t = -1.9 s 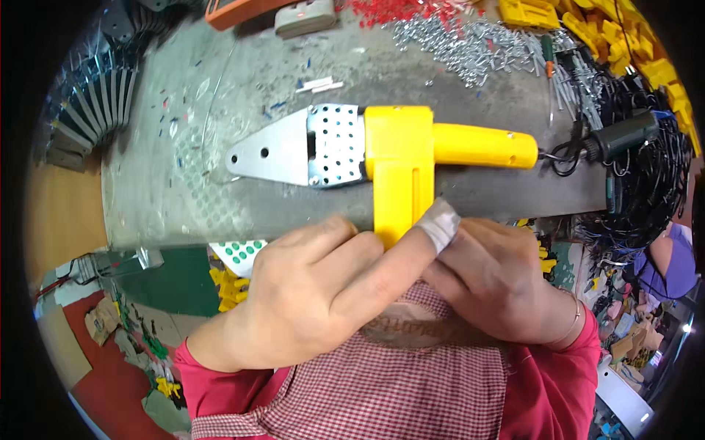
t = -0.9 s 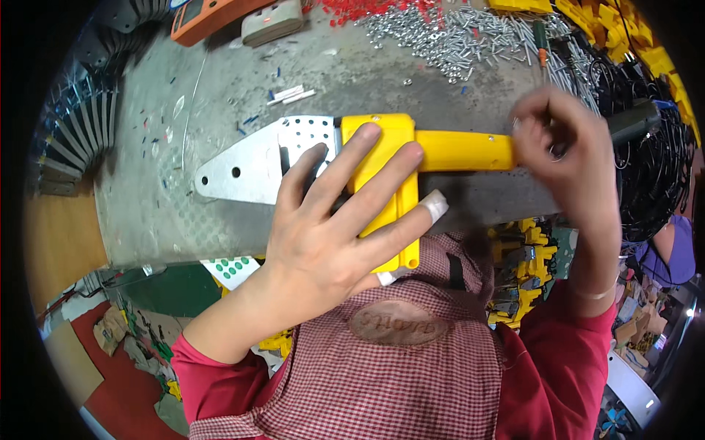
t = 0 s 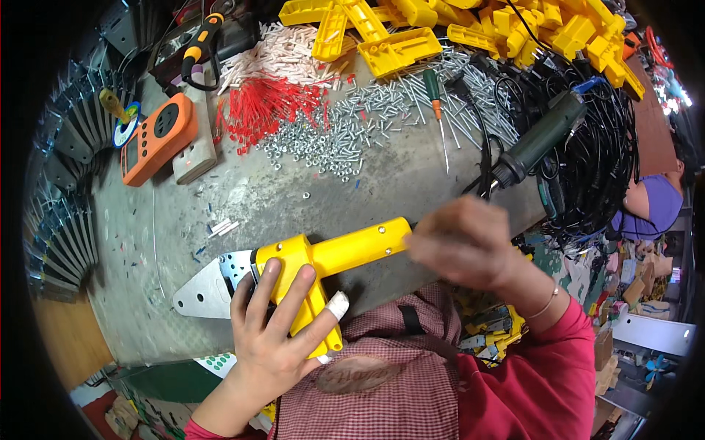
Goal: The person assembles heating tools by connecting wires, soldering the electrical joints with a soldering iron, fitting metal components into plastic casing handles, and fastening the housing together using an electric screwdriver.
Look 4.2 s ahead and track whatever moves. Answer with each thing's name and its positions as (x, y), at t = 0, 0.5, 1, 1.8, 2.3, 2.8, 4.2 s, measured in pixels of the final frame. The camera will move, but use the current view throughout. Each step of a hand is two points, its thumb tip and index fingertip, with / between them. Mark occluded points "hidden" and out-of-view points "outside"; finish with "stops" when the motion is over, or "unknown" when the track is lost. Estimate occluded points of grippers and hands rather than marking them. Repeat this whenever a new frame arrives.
yellow heating tool with metal plate and black cord: (292, 269) (292, 271) (373, 230) (306, 272) (309, 293) (321, 278) (287, 270)
dark green electric screwdriver: (540, 139) (540, 139) (540, 139) (540, 139) (540, 139) (540, 139) (400, 201)
left hand: (335, 346)/(336, 305) (349, 359)/(327, 301) (228, 290)/(214, 236) (258, 257)/(277, 230) (286, 262)/(320, 233) (303, 257)/(323, 228) (361, 267)/(364, 235)
right hand: (429, 242)/(426, 231) (468, 141)/(477, 131) (302, 311)/(307, 281) (343, 311)/(332, 295) (337, 272)/(350, 267) (367, 279)/(363, 260) (587, 280)/(434, 122)

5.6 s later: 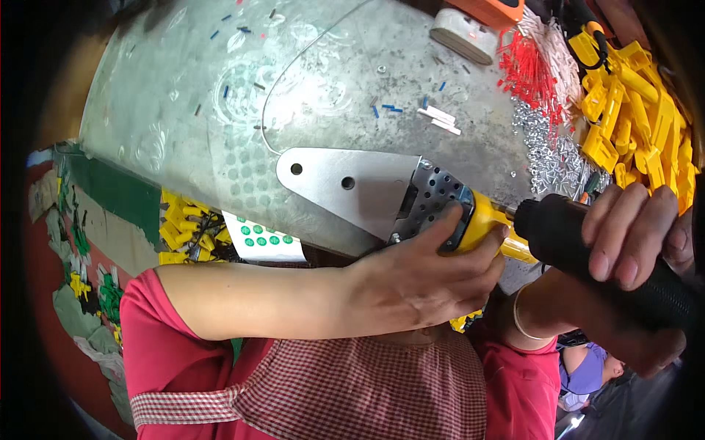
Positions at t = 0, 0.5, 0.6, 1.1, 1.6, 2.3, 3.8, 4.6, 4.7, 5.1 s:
yellow heating tool with metal plate and black cord: (474, 220) (460, 153) (492, 175) (501, 174) (497, 176) (478, 229) (464, 225) (469, 222) stops
dark green electric screwdriver: (606, 258) (591, 345) (557, 353) (515, 369) (540, 359) (603, 271) (556, 275) stops
left hand: (449, 301)/(476, 285) (466, 253)/(514, 238) (459, 249)/(514, 241) (478, 248)/(514, 238) (477, 255)/(499, 238) (437, 255)/(459, 169) (417, 245)/(436, 176) (464, 180)/(496, 158) (480, 144)/(517, 144) (459, 122)/(484, 118)

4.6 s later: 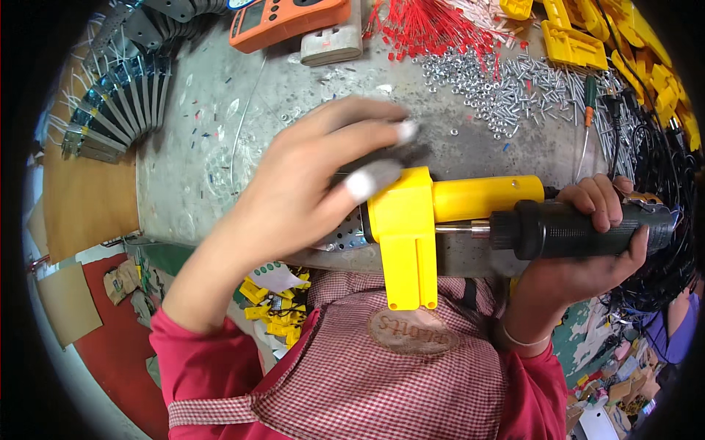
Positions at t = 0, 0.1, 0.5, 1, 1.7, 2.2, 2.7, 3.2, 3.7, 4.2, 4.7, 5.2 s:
yellow heating tool with metal plate and black cord: (402, 207) (402, 207) (402, 207) (402, 207) (406, 204) (412, 204) (411, 205) (400, 211) (400, 211) (398, 211) (413, 219) (395, 217)
dark green electric screwdriver: (573, 229) (574, 229) (569, 228) (586, 208) (595, 201) (596, 214) (598, 225) (603, 214) (591, 187) (609, 195) (596, 199) (605, 198)
left hand: (380, 168)/(404, 131) (392, 126)/(434, 102) (364, 119)/(384, 102) (381, 125)/(378, 119) (358, 242)/(345, 233) (361, 241)/(351, 233) (366, 239)/(357, 230) (370, 157)/(377, 138) (345, 173)/(333, 165) (350, 215)/(342, 196) (366, 220)/(371, 193) (348, 224)/(333, 166)
right hand: (648, 238)/(630, 186) (648, 241)/(630, 186) (642, 232)/(621, 184) (641, 230)/(624, 181) (642, 228)/(628, 186) (647, 234)/(633, 198) (651, 240)/(638, 200) (671, 235)/(659, 179) (657, 191)/(634, 150) (659, 189)/(640, 155) (637, 189)/(629, 169) (667, 200)/(645, 155)

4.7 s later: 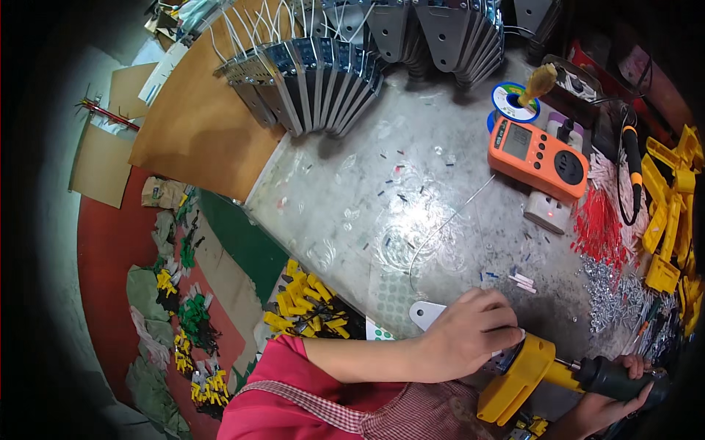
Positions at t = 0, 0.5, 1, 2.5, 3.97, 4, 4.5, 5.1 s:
yellow heating tool with metal plate and black cord: (531, 363) (525, 358) (511, 377) (450, 266) stops
metal heating plate with two white wires: hidden hidden hidden (472, 30) (481, 331) (488, 329) (505, 348) (505, 346)
left hand: (501, 349)/(516, 334) (486, 344)/(511, 307) (460, 367)/(484, 352) (487, 92)/(472, 83) (508, 382)/(560, 345) (513, 381)/(562, 342) (512, 380)/(557, 338) (512, 377)/(556, 334)

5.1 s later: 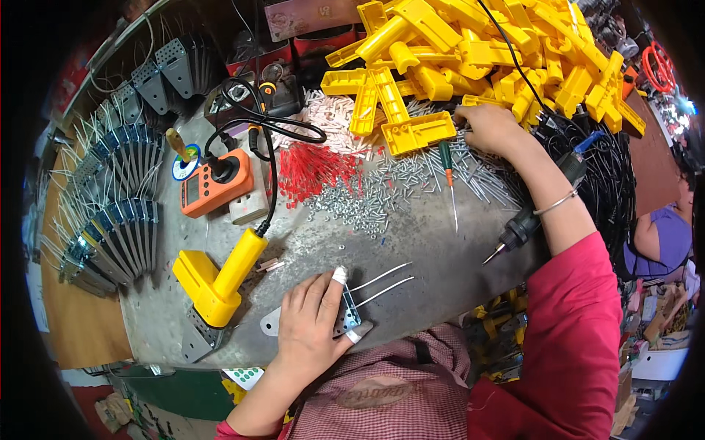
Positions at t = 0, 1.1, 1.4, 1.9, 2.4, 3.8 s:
yellow plastic casing handle: (419, 132) (419, 132) (419, 132) (414, 131) (228, 270) (330, 256)
black plastic spacer gasket: hidden (402, 256) (370, 301) (363, 303) (357, 306) (357, 306)
left hand: (362, 328)/(338, 274) (360, 322)/(325, 260) (363, 320)/(360, 256) (385, 343)/(373, 277) (261, 292)/(245, 229) (331, 311)/(307, 266)
right hand: (471, 133)/(459, 119) (432, 250)/(434, 243) (390, 305)/(387, 294) (445, 138)/(443, 124) (482, 190)/(483, 175) (382, 268)/(384, 245)

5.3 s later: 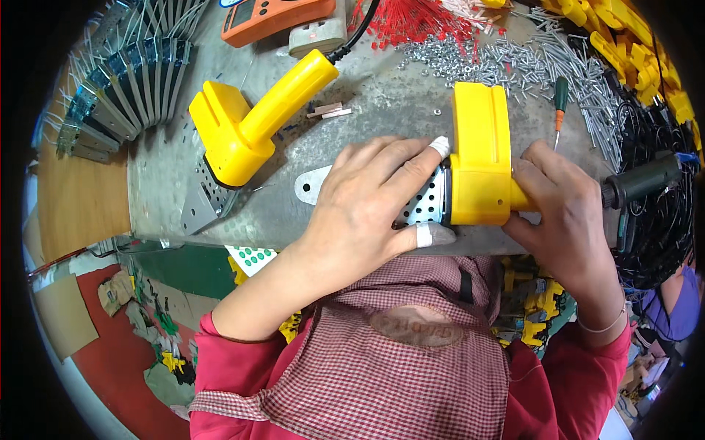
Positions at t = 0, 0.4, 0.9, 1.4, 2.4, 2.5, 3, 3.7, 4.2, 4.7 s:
dark green electric screwdriver: (641, 181) (641, 181) (641, 181) (654, 180) (610, 184) (609, 182) (608, 189) (602, 184) stops
metal heating plate with two white wires: (386, 192) (385, 202) (363, 188) (356, 188) (349, 190) (347, 190) (395, 200) (395, 200) (395, 200) (377, 201)
yellow plastic casing handle: (487, 176) (490, 173) (490, 158) (488, 179) (471, 180) (474, 181) (482, 177) stops
left hand: (438, 238)/(437, 147) (447, 247)/(438, 156) (461, 225)/(534, 202) (445, 240)/(502, 173) (449, 236)/(503, 163) (453, 241)/(503, 161) (355, 129)/(402, 66) (364, 113)/(372, 97) (388, 116)/(385, 107) (407, 195)/(405, 178)
right hand: (516, 213)/(517, 179) (518, 227)/(518, 184) (490, 235)/(510, 186) (637, 172)/(668, 185) (659, 189)/(641, 151) (655, 185)/(636, 144) (651, 192)/(637, 154) (654, 187)/(640, 149) (653, 184)/(636, 145) (654, 187)/(639, 161)

